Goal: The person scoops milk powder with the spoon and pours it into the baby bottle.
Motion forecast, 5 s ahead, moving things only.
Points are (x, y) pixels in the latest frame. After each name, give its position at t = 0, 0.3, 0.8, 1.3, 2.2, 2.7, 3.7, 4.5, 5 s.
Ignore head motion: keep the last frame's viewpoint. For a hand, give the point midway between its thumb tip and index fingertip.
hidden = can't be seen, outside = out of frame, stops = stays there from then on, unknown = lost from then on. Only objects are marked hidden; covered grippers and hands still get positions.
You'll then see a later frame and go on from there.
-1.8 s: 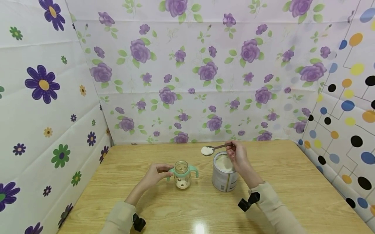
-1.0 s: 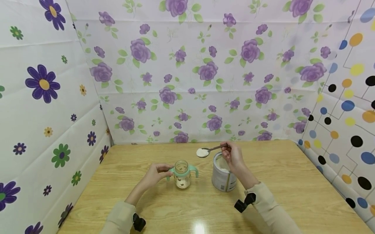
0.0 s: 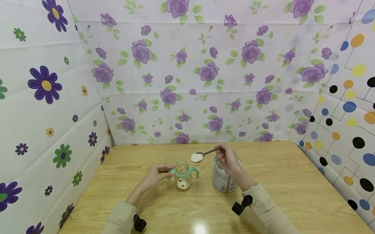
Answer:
dark brown spoon: (206, 153) (204, 156) (201, 156) (196, 157) (192, 158) (190, 160) (188, 167) (190, 166) (192, 162)
right hand: (215, 145) (212, 146) (209, 147) (205, 147) (198, 147) (194, 150) (187, 164) (192, 163) (198, 156)

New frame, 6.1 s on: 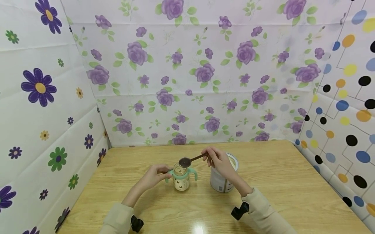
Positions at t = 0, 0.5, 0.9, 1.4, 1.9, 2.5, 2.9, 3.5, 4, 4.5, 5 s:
dark brown spoon: (193, 159) (196, 159) (199, 159) (201, 159) (203, 157) (206, 157) (209, 157) (213, 156) (215, 156) (218, 155) (220, 155)
right hand: (202, 150) (205, 149) (208, 148) (210, 147) (212, 146) (215, 146) (218, 145) (221, 145) (224, 144) (227, 144) (228, 143)

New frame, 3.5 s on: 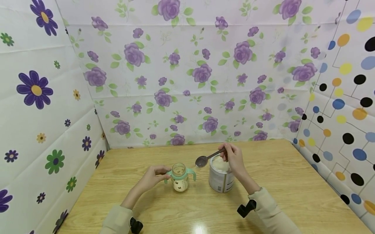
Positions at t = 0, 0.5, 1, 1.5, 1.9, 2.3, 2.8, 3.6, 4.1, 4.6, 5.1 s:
dark brown spoon: (211, 156) (214, 156) (216, 155) (218, 155) (222, 153) (224, 153) (229, 154) (231, 154) (233, 155) (230, 159) (227, 160)
right hand: (219, 145) (222, 144) (225, 144) (227, 143) (230, 141) (232, 140) (235, 140) (234, 141) (232, 143) (229, 145) (228, 146)

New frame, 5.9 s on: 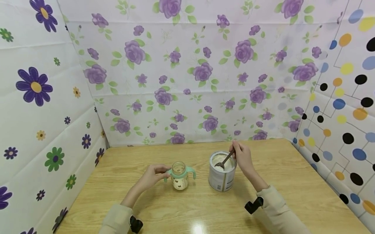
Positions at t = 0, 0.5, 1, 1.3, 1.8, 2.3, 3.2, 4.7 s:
dark brown spoon: (226, 159) (227, 160) (228, 159) (230, 158) (231, 155) (231, 155) (230, 152) (227, 149)
right hand: (228, 145) (231, 146) (236, 147) (236, 147) (238, 145) (239, 145) (237, 144) (234, 140)

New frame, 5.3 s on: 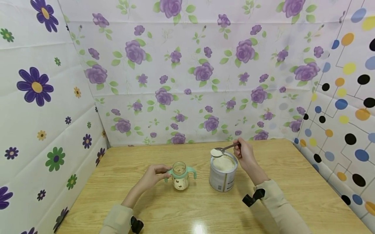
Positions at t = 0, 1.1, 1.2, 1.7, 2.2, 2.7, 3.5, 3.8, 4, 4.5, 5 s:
dark brown spoon: (226, 148) (221, 149) (220, 149) (218, 149) (216, 150) (214, 150) (211, 151) (209, 151) (209, 151) (206, 153) (202, 154)
right hand: (233, 139) (228, 139) (227, 139) (226, 139) (224, 139) (222, 140) (219, 141) (217, 141) (217, 141) (213, 142) (210, 143)

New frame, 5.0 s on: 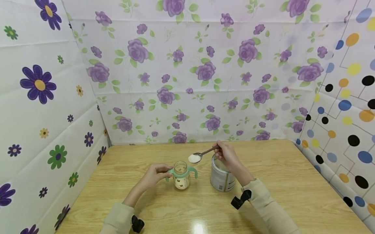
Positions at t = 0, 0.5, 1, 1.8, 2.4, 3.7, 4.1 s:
dark brown spoon: (204, 153) (200, 154) (196, 155) (193, 156) (191, 158) (188, 163) (188, 164)
right hand: (212, 143) (209, 144) (205, 145) (202, 145) (199, 147) (189, 157) (191, 158)

